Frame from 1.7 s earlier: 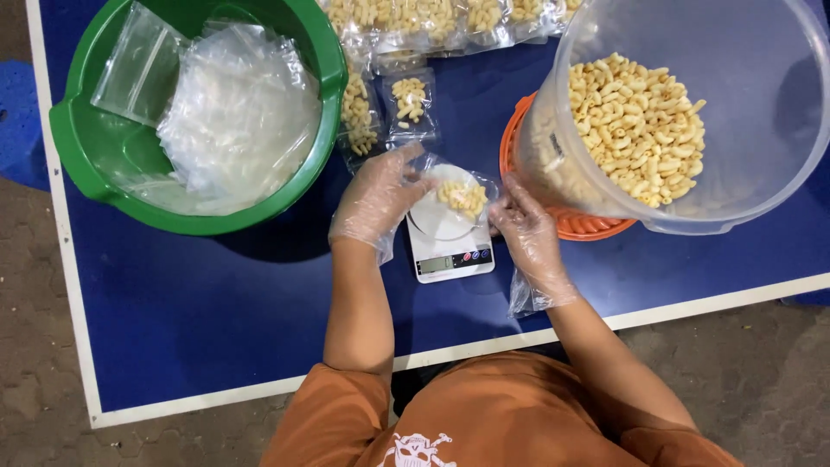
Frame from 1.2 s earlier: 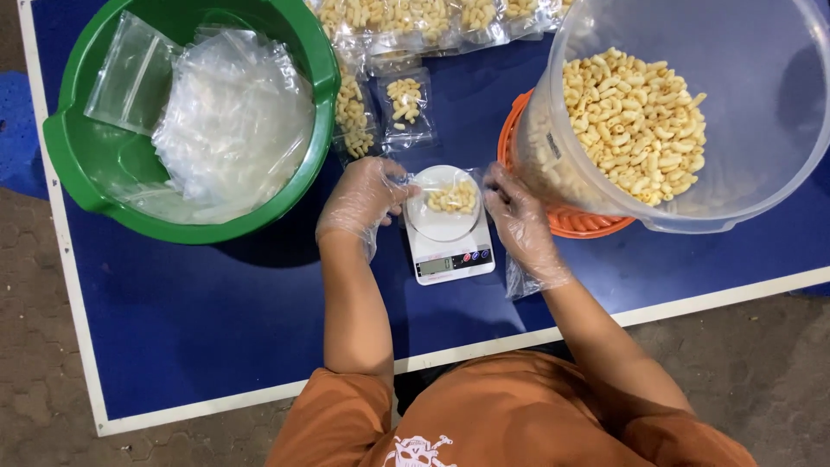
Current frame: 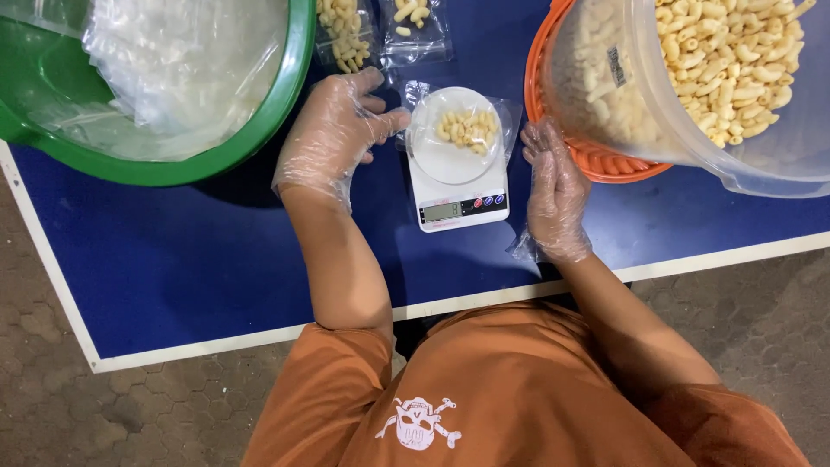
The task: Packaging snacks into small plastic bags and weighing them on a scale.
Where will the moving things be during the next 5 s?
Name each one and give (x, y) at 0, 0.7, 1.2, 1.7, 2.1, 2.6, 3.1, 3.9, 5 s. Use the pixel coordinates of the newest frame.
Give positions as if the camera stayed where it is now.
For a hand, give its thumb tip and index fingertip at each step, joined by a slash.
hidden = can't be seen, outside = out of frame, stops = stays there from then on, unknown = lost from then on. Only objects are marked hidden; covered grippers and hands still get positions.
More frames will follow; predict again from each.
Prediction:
small clear bag filled with yellow snacks: (464, 127) (464, 127) (467, 129) (527, 155) (500, 201) (532, 261) (541, 271) (526, 306) outside
left hand: (408, 117)/(375, 73) (404, 119)/(368, 70) (429, 123)/(419, 89) (517, 160)/(549, 49) (511, 195)/(491, 174) (515, 255)/(521, 224) (509, 231)/(508, 224) (492, 243)/(492, 240) (414, 63)/(405, 58)
right hand: (545, 157)/(548, 123) (548, 152)/(546, 123) (518, 153)/(531, 120) (514, 164)/(551, 122) (502, 197)/(510, 188) (511, 236)/(510, 223) (534, 224)/(524, 221) (499, 236)/(484, 231) (525, 172)/(526, 173)

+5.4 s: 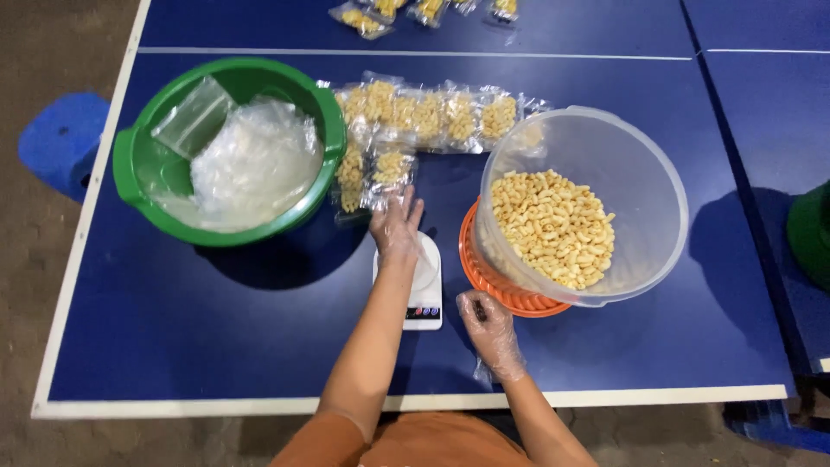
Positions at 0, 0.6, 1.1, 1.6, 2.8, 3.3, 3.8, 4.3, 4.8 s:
small clear zip bag: hidden hidden hidden hidden (232, 101) (267, 152) (420, 352) (424, 314) (435, 279)
left hand: (393, 197)/(390, 192) (386, 192)/(396, 196) (391, 187)/(417, 208) (300, 140)/(283, 105) (263, 123)/(196, 83) (301, 182)/(234, 101) (410, 388)/(430, 350) (415, 287)/(446, 290) (415, 236)/(472, 251)
right hand: (461, 298)/(461, 299) (463, 297)/(463, 303) (463, 297)/(463, 302) (463, 298)/(461, 303) (463, 296)/(463, 300) (463, 298)/(462, 302) (448, 356)/(444, 315) (430, 303)/(426, 289) (439, 265)/(444, 259)

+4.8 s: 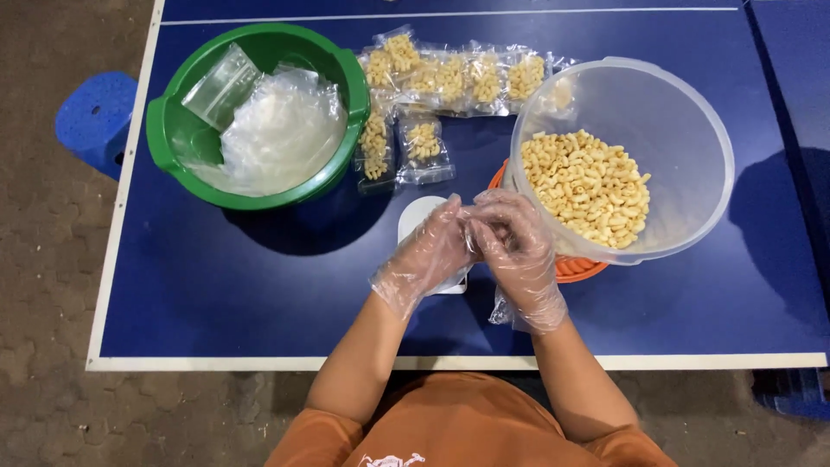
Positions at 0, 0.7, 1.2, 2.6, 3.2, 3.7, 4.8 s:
small clear zip bag: (468, 233) (461, 273) (445, 358) (439, 355) (389, 285) (409, 194) (421, 170)
left hand: (448, 189)/(506, 205) (473, 293)/(485, 257) (462, 390)/(482, 373) (447, 390)/(450, 367) (409, 295)/(400, 277) (435, 205)/(422, 171) (446, 191)/(437, 152)
right hand: (472, 219)/(478, 212) (456, 288)/(458, 282) (439, 369)/(432, 370) (433, 372)/(427, 372) (516, 323)/(496, 310) (582, 246)/(560, 207) (588, 187)/(608, 210)

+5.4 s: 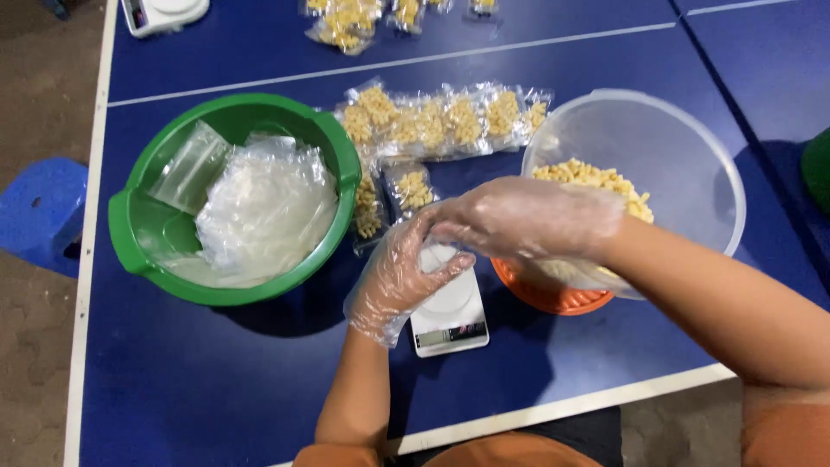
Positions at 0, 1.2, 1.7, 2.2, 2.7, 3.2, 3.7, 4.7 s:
small clear zip bag: (438, 253) (433, 244) (434, 243) (427, 220) (427, 239) (427, 224) (431, 220) (436, 228)
left hand: (473, 261)/(459, 207) (459, 259)/(447, 193) (462, 249)/(446, 204) (467, 235)/(430, 183) (464, 230)/(438, 208) (457, 231)/(431, 177) (462, 238)/(432, 180) (465, 243)/(443, 185)
right hand: (446, 232)/(446, 232) (408, 248)/(405, 248) (410, 226)/(420, 228) (428, 208)/(393, 176) (420, 233)/(383, 190) (573, 142)/(598, 173) (553, 243)/(550, 213) (597, 152)/(608, 178)

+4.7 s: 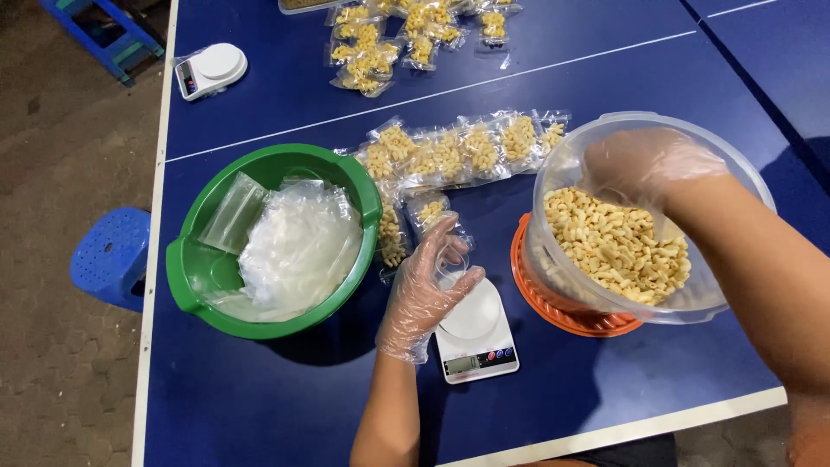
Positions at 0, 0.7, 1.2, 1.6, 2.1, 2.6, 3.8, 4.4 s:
left hand: (479, 274)/(455, 219) (477, 267)/(442, 209) (483, 268)/(447, 212) (480, 267)/(447, 212) (490, 284)/(467, 219) (495, 288)/(477, 225) (482, 280)/(465, 235) (481, 289)/(458, 244)
right hand: (607, 177)/(620, 202) (455, 230)/(463, 228) (458, 217)/(450, 202) (453, 234)/(444, 228) (451, 264)/(443, 257) (456, 275)/(460, 270) (521, 193)/(528, 203) (598, 290)/(572, 254)

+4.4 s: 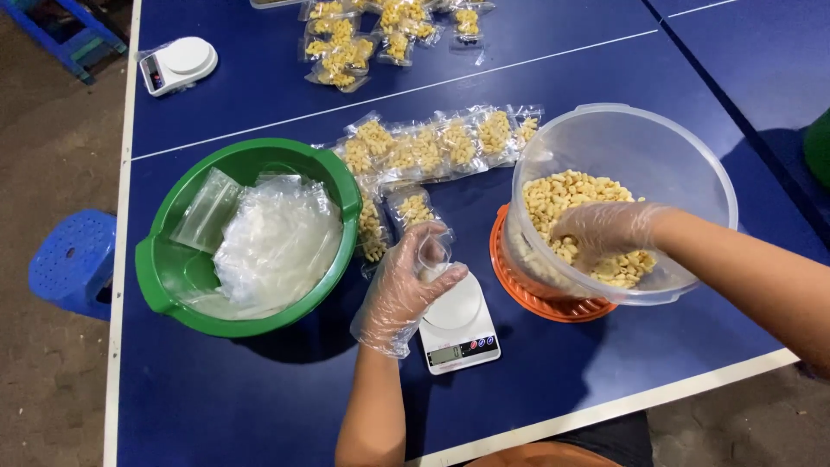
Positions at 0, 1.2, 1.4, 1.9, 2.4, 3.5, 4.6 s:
left hand: (465, 276)/(441, 233) (466, 272)/(438, 228) (470, 269)/(447, 224) (469, 260)/(441, 220) (461, 257)/(441, 224) (461, 257)/(441, 224) (475, 259)/(454, 219)
right hand: (576, 274)/(551, 242) (438, 230)/(439, 240) (424, 234)/(420, 236) (437, 238)/(395, 191) (544, 175)/(550, 190) (561, 154)/(546, 158) (554, 110)/(583, 133)

